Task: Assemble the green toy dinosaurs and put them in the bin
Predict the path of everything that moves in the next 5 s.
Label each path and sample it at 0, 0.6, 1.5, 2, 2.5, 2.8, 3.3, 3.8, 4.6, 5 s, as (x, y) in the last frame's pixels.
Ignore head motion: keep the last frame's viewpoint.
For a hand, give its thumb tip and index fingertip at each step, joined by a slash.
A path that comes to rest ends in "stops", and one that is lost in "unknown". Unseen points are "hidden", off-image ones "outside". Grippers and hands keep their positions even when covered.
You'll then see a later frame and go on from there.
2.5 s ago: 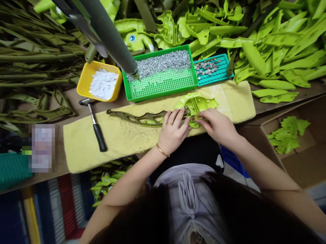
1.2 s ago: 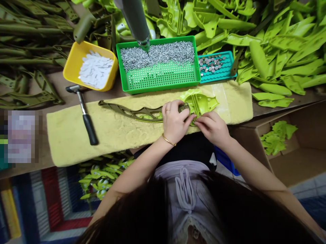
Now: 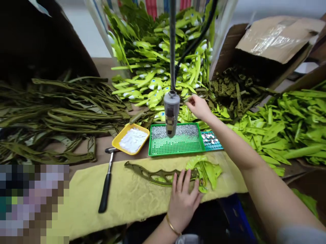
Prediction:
green dinosaur head shell with blue eye: hidden (194, 73) (199, 229) (198, 170) (198, 171) (198, 171) (192, 169) (184, 168) (218, 166) (208, 173)
hollow green dinosaur head shell half: (203, 171) (203, 171) (203, 171) hidden hidden hidden (191, 172) (183, 170) (219, 162) (213, 163)
long olive openwork bow limb: (155, 175) (155, 175) (155, 175) (155, 175) (155, 175) (155, 175) hidden hidden (142, 180) (146, 180)
left hand: (201, 192)/(199, 181) (198, 190)/(199, 180) (187, 227)/(196, 236) (168, 197)/(169, 193) (168, 196)/(169, 193) (167, 194)/(168, 191) (167, 172)/(163, 171) (190, 189)/(178, 177) (181, 179)/(182, 169) (156, 193)/(171, 186)
right hand: (187, 103)/(188, 101) (213, 83)/(212, 82) (220, 227)/(208, 200) (213, 179)/(206, 160) (213, 180)/(206, 161) (212, 180)/(205, 162) (219, 166)/(213, 169) (209, 167)/(208, 173) (196, 180)/(190, 166) (220, 168)/(211, 152)

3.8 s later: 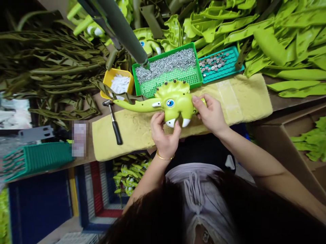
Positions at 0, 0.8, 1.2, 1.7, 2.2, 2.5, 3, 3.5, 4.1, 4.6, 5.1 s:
green dinosaur head shell with blue eye: (166, 103) (207, 90) (190, 101) (192, 105) (190, 103) (189, 103) (188, 106) (186, 102) (177, 102) (171, 98) (171, 101)
hollow green dinosaur head shell half: (167, 106) (210, 86) (204, 91) (197, 97) (190, 101) (189, 101) (189, 103) hidden hidden hidden hidden
long olive openwork bow limb: hidden (127, 120) (126, 118) (140, 125) (134, 113) (133, 114) (136, 114) (126, 112) (115, 123) (111, 119) (111, 119)
long olive openwork bow limb: hidden hidden hidden hidden outside hidden outside outside (266, 5) outside (242, 2)
short olive grip cover: hidden hidden hidden hidden hidden hidden hidden hidden outside outside (203, 80)
left hand: (176, 123)/(162, 113) (161, 113)/(164, 104) (144, 129)/(148, 119) (199, 109)/(191, 82) (193, 112)/(197, 82) (198, 114)/(192, 94) (202, 114)/(192, 96) (193, 112)/(193, 94) (182, 108)/(182, 96) (190, 91)/(186, 81) (191, 92)/(189, 82)
right hand: (195, 96)/(198, 105) (175, 111)/(171, 98) (197, 82)/(190, 66) outside outside (224, 69)/(215, 68) (212, 100)/(207, 94) (200, 99)/(199, 93) outside outside (194, 86)/(201, 83)

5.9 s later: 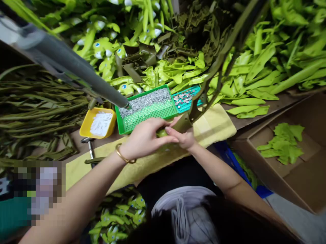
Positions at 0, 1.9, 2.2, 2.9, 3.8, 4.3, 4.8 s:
green dinosaur head shell with blue eye: (161, 134) (156, 147) (157, 143) (160, 136) (151, 150) (146, 146) hidden
long olive openwork bow limb: (98, 160) (117, 155) (123, 154) (133, 149) (115, 156) (108, 152) hidden
long olive openwork bow limb: (218, 71) (208, 81) (209, 78) (206, 83) (203, 109) (200, 117) (205, 111)
short olive grip cover: (182, 124) (182, 122) (183, 123) (188, 120) (182, 134) (179, 139) hidden
hollow green tail shell half: hidden (198, 106) (199, 103) (202, 101) (197, 121) (197, 125) hidden
smooth green tail cover: hidden hidden hidden hidden outside (291, 79) (188, 136)
left hand: (179, 140)/(172, 126) (190, 119)/(189, 102) (190, 120)/(187, 102) (191, 123)/(185, 108) (192, 135)/(185, 138) (189, 138)/(183, 140) unknown
right hand: (166, 128)/(170, 128) (204, 101)/(199, 98) (204, 105)/(195, 103) (194, 114)/(194, 116) (309, 66)/(303, 65) (291, 78)/(289, 69) (191, 141)/(185, 131)

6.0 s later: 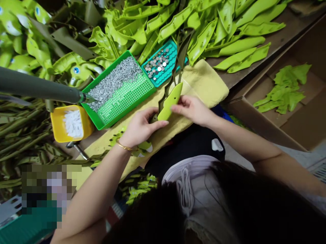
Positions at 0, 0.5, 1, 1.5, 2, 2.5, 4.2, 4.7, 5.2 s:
green dinosaur head shell with blue eye: (127, 146) (141, 147) (140, 147) (136, 152) (115, 149) (113, 150) (109, 147) (102, 145) (102, 145)
long olive openwork bow limb: (94, 160) (85, 158) (83, 167) (80, 174) (57, 173) (53, 176) (59, 166) (52, 158) (53, 155)
long olive openwork bow limb: (177, 71) (183, 72) (180, 65) (176, 75) (170, 98) (143, 113) (148, 104) (146, 108) (143, 108)
short olive grip cover: (153, 123) (157, 125) (153, 131) (154, 135) (149, 130) (144, 126) (146, 123) (142, 127) (142, 127)
smooth green tail cover: (171, 102) (172, 99) (173, 95) (171, 102) (169, 115) (151, 116) (153, 112) (150, 116) (148, 116)
gray electric screwdriver: (38, 88) (38, 88) (38, 88) (38, 88) (26, 58) (6, 12) hidden outside outside
left hand: (170, 122)/(166, 116) (192, 100)/(175, 100) (172, 108)/(164, 116) (173, 119)/(167, 122) (169, 125)/(163, 127) (148, 131)/(147, 120) (148, 127)/(142, 118) (143, 132)/(140, 122) (142, 131)/(138, 121)
right hand: (169, 107)/(174, 106) (177, 86)/(192, 101) (153, 119)/(163, 124) (157, 127)/(167, 126) (155, 140)/(172, 142) (5, 97)/(20, 70) unknown

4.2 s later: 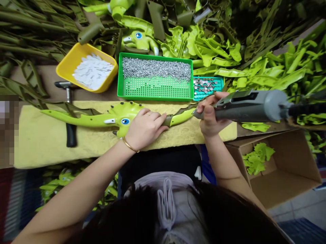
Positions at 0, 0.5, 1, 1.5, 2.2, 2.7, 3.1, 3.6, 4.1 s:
green dinosaur head shell with blue eye: (118, 120) (114, 114) (114, 114) (115, 115) (117, 114) (115, 115) (120, 114) (121, 115) (116, 114)
long olive openwork bow limb: (64, 107) (64, 94) (67, 92) (65, 98) (61, 96) (62, 92) (68, 94) stops
long olive openwork bow limb: (184, 110) (183, 112) (180, 111) (176, 114) (180, 112) (178, 111) (177, 111) (176, 112) (175, 112)
short olive grip cover: (166, 121) (163, 122) (162, 122) (163, 122) (164, 121) (163, 122) (167, 121) (167, 121) (155, 121)
smooth green tail cover: (182, 117) (180, 120) (179, 118) (175, 122) (179, 119) (178, 119) (179, 120) (175, 122) (175, 118)
gray electric screwdriver: hidden (237, 30) (230, 39) (224, 89) (238, 52) (224, 41) (219, 70) (206, 83) (211, 32)
left hand: (167, 126)/(166, 115) (162, 128)/(163, 118) (161, 126)/(162, 116) (163, 126)/(163, 115) (163, 127)/(163, 115) (163, 127)/(162, 115) (167, 126)/(166, 115) (166, 126)/(165, 116) (113, 124)/(110, 124)

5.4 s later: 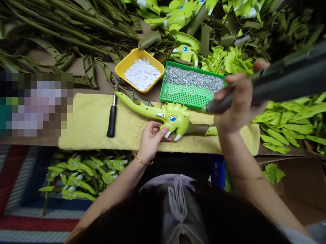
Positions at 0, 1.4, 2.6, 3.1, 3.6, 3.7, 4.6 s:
long olive openwork bow limb: (130, 94) (128, 92) (122, 94) (121, 96) (127, 95) (128, 95) (126, 100)
long olive openwork bow limb: hidden hidden hidden hidden hidden (232, 120) (222, 125)
smooth green tail cover: (212, 131) (208, 131) hidden hidden hidden hidden (222, 132)
gray electric screwdriver: (275, 81) (240, 69) hidden (226, 79) (230, 47) (231, 47) (192, 95)
left hand: (171, 127)/(162, 127) (169, 127)/(162, 127) (174, 138)/(161, 125) (174, 139)/(164, 130) (174, 139)/(167, 127) (174, 139)/(167, 127) (175, 140)/(168, 131)
right hand: (231, 86)/(242, 71) (205, 75)/(215, 60) unknown

